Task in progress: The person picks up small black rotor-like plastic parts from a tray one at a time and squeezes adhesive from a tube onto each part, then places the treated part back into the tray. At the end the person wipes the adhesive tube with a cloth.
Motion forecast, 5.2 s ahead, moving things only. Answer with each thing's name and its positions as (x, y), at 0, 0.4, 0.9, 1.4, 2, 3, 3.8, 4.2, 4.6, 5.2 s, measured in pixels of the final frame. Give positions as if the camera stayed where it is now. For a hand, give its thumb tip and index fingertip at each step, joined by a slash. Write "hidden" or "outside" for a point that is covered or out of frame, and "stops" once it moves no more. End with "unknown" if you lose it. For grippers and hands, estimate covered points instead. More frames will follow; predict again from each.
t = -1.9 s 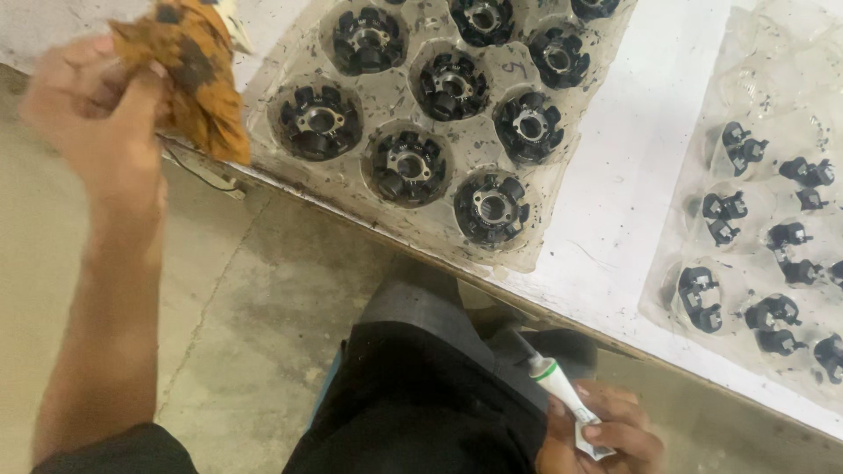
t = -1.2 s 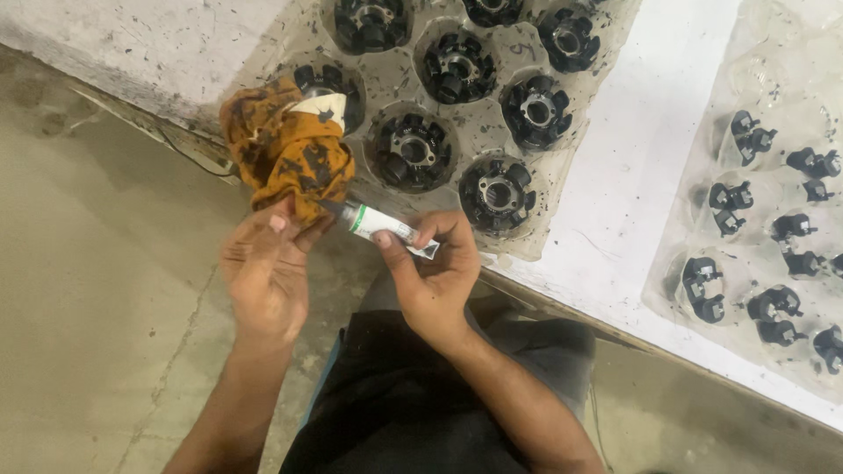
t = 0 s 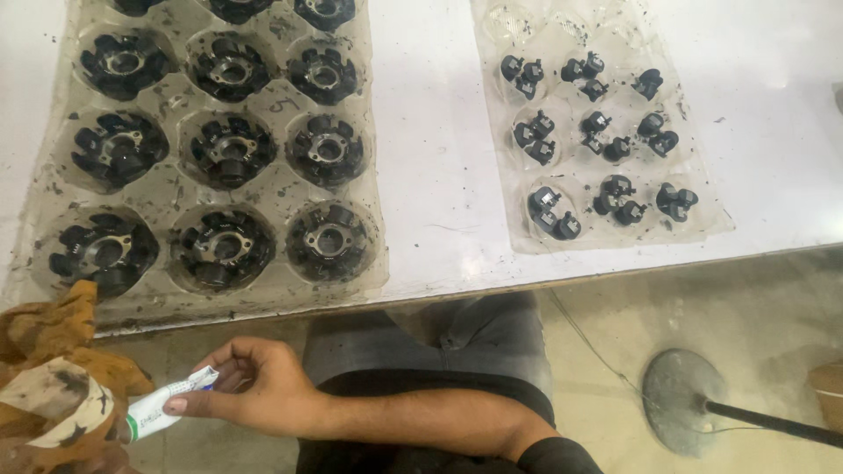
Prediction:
stained orange cloth: (59, 382) (58, 375) (78, 385) (111, 424) (139, 399) (188, 362) (215, 352) (218, 346) (225, 349) (227, 349)
white adhesive tube with green band: (169, 402) (168, 399) (143, 427) (210, 408) (222, 400) (239, 404) (258, 395) (260, 390) (265, 391) (273, 390)
left hand: (106, 381)/(80, 369) (92, 379)/(72, 371) (62, 382)/(47, 378) (89, 456)/(68, 443) (120, 433)/(105, 417) (157, 386)/(165, 360) (185, 375)/(199, 354) (189, 370)/(197, 350) (196, 375)/(203, 352) (202, 370)/(211, 351)
right hand: (185, 410)/(205, 386) (195, 398)/(193, 376) (201, 420)/(173, 394) (269, 382)/(261, 369) (278, 370)/(277, 351) (258, 407)/(260, 418) (271, 408)/(267, 414) (271, 383)/(269, 405) (268, 409)/(266, 411) (281, 394)/(273, 407)

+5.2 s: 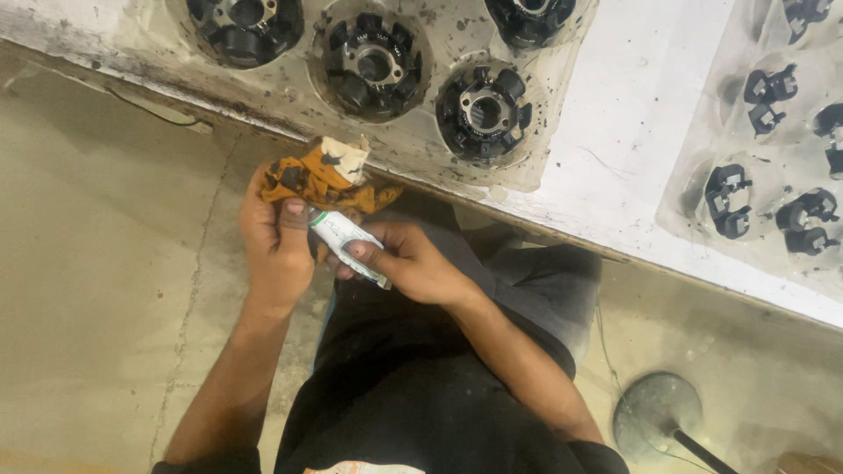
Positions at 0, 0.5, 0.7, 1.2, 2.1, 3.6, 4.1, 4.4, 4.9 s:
stained orange cloth: (324, 182) (315, 178) (320, 180) (320, 182) (342, 195) (367, 197) (354, 191) (355, 202) (371, 188)
white adhesive tube with green band: (345, 241) (341, 234) (346, 242) (342, 241) (353, 256) (371, 263) (358, 263) (357, 278) (366, 262)
left hand: (298, 191)/(307, 176) (289, 192)/(297, 167) (285, 196)/(296, 176) (285, 194)/(295, 167) (313, 207)/(320, 182) (335, 215)/(350, 176) (313, 213)/(324, 165) (291, 198)/(298, 151) (319, 196)/(331, 154)
right hand: (353, 249)/(339, 257) (365, 232)/(349, 250) (366, 259)/(352, 258) (353, 264)/(357, 278) (369, 282)/(358, 285) (411, 281)/(382, 285) (400, 290)/(382, 273) (388, 334)/(387, 322) (397, 305)/(430, 275)

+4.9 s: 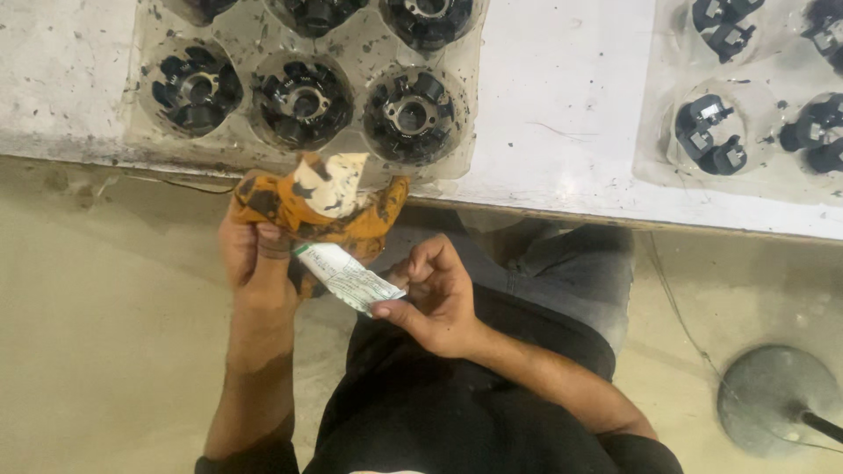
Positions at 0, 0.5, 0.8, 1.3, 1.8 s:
stained orange cloth: (323, 207) (354, 205) (392, 212) (377, 215) (373, 212)
white adhesive tube with green band: (345, 275) (366, 279) (383, 289) (385, 275) (386, 271)
left hand: (269, 223)/(285, 186) (312, 211)/(332, 177) (348, 211)/(372, 184) (346, 229)/(353, 208) (348, 228)/(357, 202)
right hand: (383, 309)/(409, 276) (393, 310)/(388, 316) (391, 344)/(384, 338) (392, 298)/(401, 306) (392, 297)/(417, 303)

